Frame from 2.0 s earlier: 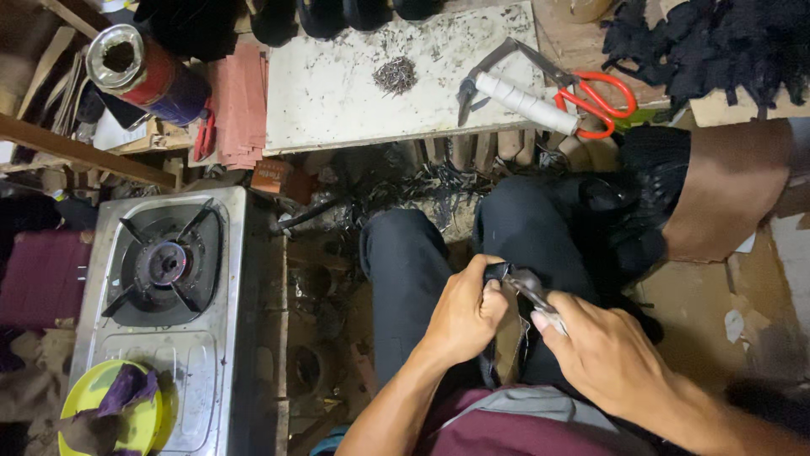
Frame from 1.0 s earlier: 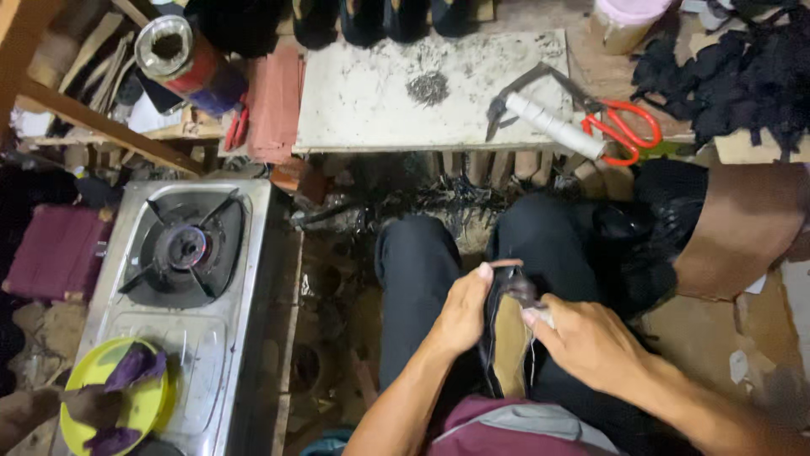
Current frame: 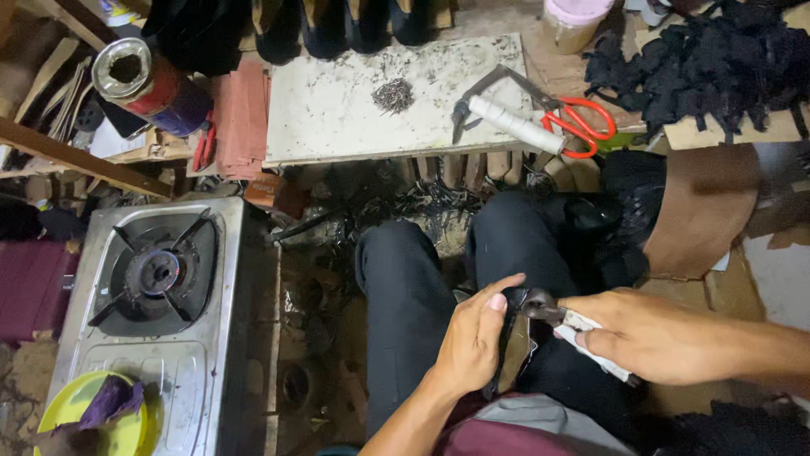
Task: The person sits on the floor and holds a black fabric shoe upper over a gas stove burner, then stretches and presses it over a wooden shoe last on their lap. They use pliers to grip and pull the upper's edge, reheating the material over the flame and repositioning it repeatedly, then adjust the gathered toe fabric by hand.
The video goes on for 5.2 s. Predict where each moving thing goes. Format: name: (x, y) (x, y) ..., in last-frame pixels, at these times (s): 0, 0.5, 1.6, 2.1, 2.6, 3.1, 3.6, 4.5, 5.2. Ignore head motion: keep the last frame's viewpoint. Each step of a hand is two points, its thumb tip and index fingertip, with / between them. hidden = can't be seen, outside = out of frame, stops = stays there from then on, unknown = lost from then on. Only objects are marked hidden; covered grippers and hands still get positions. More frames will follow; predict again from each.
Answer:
black shoe upper on wooden last: (514, 342) (504, 323) (424, 288) (452, 289) (459, 294) (443, 303) (446, 306) (448, 316) (457, 319)
white-handled pincer pliers: (570, 329) (551, 290) (474, 278) (497, 278) (496, 279) (476, 276) (471, 286) (473, 298) (486, 312)
left hand: (497, 294)/(520, 280) (493, 285)/(505, 265) (413, 265)/(414, 233) (446, 281)/(433, 243) (455, 286)/(439, 244) (431, 271)/(429, 231) (426, 285)/(428, 250) (429, 291)/(428, 254) (443, 303)/(434, 261)
right hand: (586, 345)/(573, 338) (572, 312)/(547, 280) (482, 300)/(472, 284) (528, 299)/(486, 255) (526, 300)/(477, 256) (498, 292)/(456, 245) (494, 299)/(458, 251) (489, 311)/(459, 266) (502, 336)/(470, 290)

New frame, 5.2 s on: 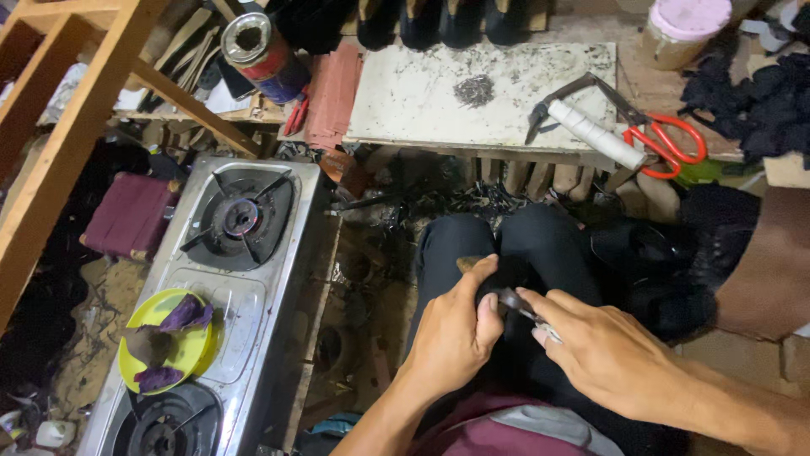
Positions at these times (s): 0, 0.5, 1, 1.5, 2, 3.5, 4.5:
black shoe upper on wooden last: (504, 317) (501, 316) (496, 312) (500, 317) (499, 311) (497, 315) (492, 304)
white-handled pincer pliers: (532, 319) (523, 328) (514, 345) (531, 365) (518, 346) (514, 372) (505, 359)
left hand: (493, 298)/(491, 257) (488, 307)/(489, 268) (482, 319)/(484, 286) (488, 337)/(487, 298) (484, 325)/(485, 289) (479, 347)/(483, 308) (462, 336)/(471, 302)
right hand: (544, 346)/(520, 295) (536, 354)/(518, 307) (518, 361)/(511, 317) (540, 388)/(517, 380) (524, 361)/(509, 320) (519, 392)/(514, 371) (511, 377)/(509, 365)

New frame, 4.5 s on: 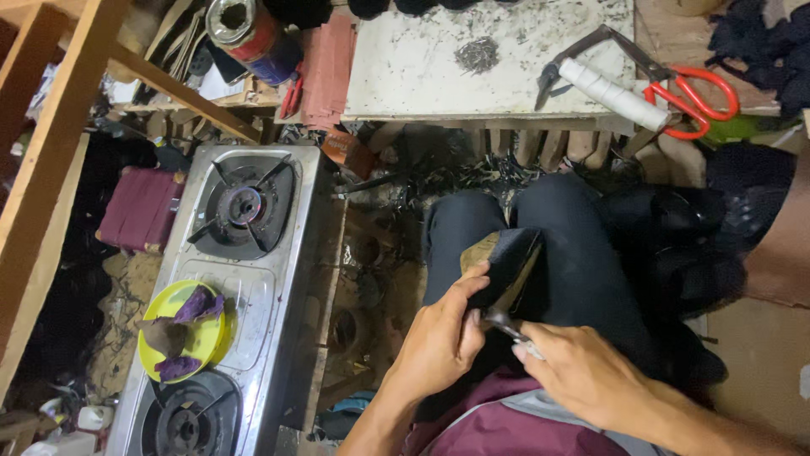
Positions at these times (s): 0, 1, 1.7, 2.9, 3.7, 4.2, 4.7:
black shoe upper on wooden last: (502, 281) (493, 280) (491, 270) (493, 272) (517, 286) (516, 296) (516, 284)
white-handled pincer pliers: (519, 337) (526, 359) (528, 335) (499, 49) stops
cobbler's hammer with white wrapped handle: (605, 91) (605, 91) (605, 91) (548, 42) (614, 243) (596, 267) (732, 260)
left hand: (472, 315)/(480, 279) (463, 317)/(469, 278) (467, 304)/(472, 269) (458, 203)/(466, 204) (523, 202)/(536, 204) (523, 206)/(535, 205) (482, 181)/(535, 207)
right hand: (526, 356)/(523, 344) (526, 365)/(528, 373) (541, 360)/(515, 344) (509, 33)/(530, 8) (601, 257)/(613, 241) (584, 294)/(586, 287) (640, 266)/(619, 256)

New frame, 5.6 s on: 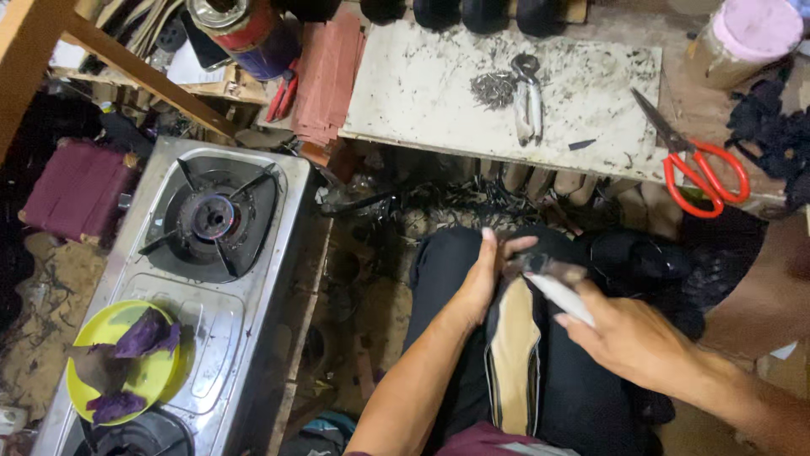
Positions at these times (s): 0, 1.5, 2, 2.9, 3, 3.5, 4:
black shoe upper on wooden last: (514, 348) (516, 348) (514, 349) (517, 384) (505, 375) (531, 335) (511, 368)
cobbler's hammer with white wrapped handle: (559, 294) (622, 280) (579, 304) (632, 167) stops
left hand: (485, 229)/(537, 240) (483, 230)/(528, 239) (487, 227)/(532, 235) (510, 328)/(525, 310) (490, 313)/(508, 296) (445, 277)/(485, 236) (433, 286)/(490, 298)
right hand: (559, 320)/(569, 287) (601, 315)/(602, 292) (591, 328)/(601, 300) (607, 228)/(619, 190) (582, 292)/(588, 256) (554, 405)/(572, 356) (536, 436)/(554, 404)

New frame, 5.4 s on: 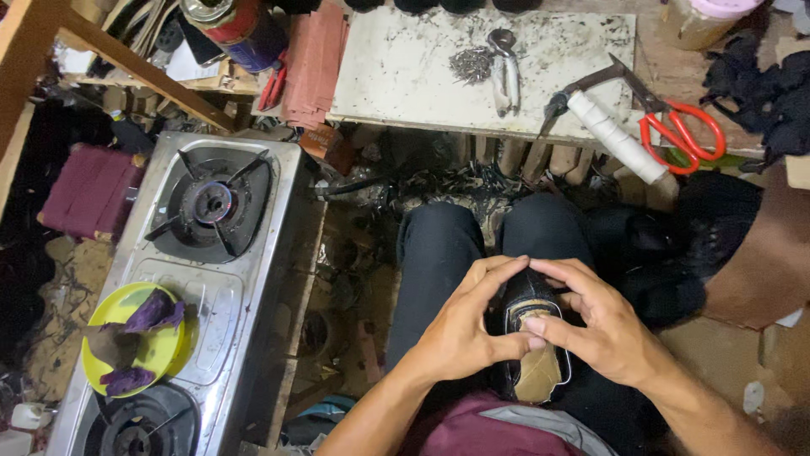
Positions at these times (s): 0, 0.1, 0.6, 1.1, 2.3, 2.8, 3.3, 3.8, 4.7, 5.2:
black shoe upper on wooden last: (532, 334) (535, 336) (536, 343) (529, 342) (483, 320) (490, 321) (520, 349) (533, 352) (518, 332) (506, 334)
white-handled pincer pliers: (505, 70) (505, 70) (505, 70) (505, 70) (496, 54) (562, 21) (568, 355) (592, 334) (560, 313) (541, 297)
left hand: (533, 347)/(524, 259) (539, 356)/(527, 263) (536, 360)/(528, 277) (525, 335)/(521, 266) (455, 241)/(481, 257) (460, 240)/(486, 257) (512, 269)/(528, 285) (558, 352)/(540, 270) (518, 302)/(506, 251) (496, 289)/(497, 248)
right hand: (537, 324)/(532, 266) (542, 334)/(535, 271) (542, 354)/(528, 293) (528, 326)/(522, 281) (471, 88)/(503, 46) (599, 65)/(618, 4) (590, 378)/(553, 358) (595, 361)/(569, 314) (584, 338)/(557, 292) (549, 312)/(533, 270)

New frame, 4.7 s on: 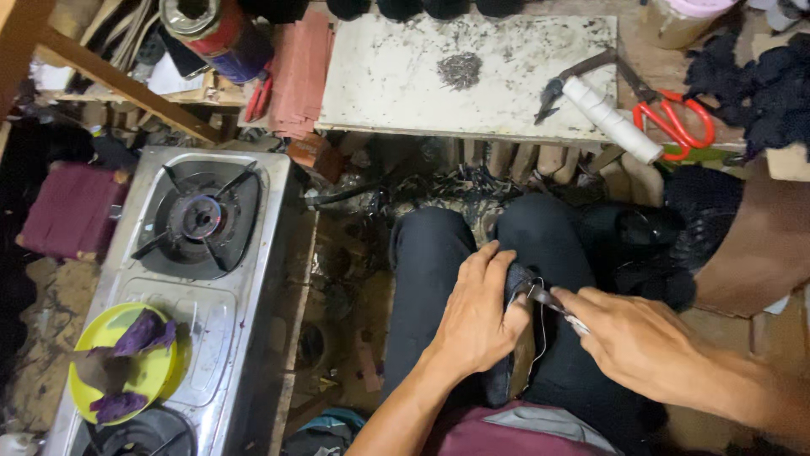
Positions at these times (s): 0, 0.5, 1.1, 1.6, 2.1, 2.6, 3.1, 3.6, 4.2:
black shoe upper on wooden last: (521, 332) (509, 335) (504, 325) (496, 327) (515, 334) (504, 331) (519, 293) (181, 179) (148, 212)
white-handled pincer pliers: (562, 310) (539, 296) (518, 121) (551, 312) (569, 322) (588, 329) (608, 311) (551, 323) (548, 319)
left hand: (520, 302)/(505, 252) (498, 290)/(496, 249) (502, 295)/(489, 247) (492, 290)/(477, 248) (517, 310)/(503, 258) (477, 331)/(480, 268) (487, 355)/(490, 291) (244, 230)/(150, 207) (167, 270)/(104, 213)
right hand: (587, 335)/(557, 290) (551, 310)/(533, 269) (537, 144)/(539, 131) (549, 316)/(549, 322) (548, 321)/(564, 338) (580, 337)/(582, 345) (620, 326)/(602, 312) (541, 324)/(538, 313) (545, 322)/(545, 308)

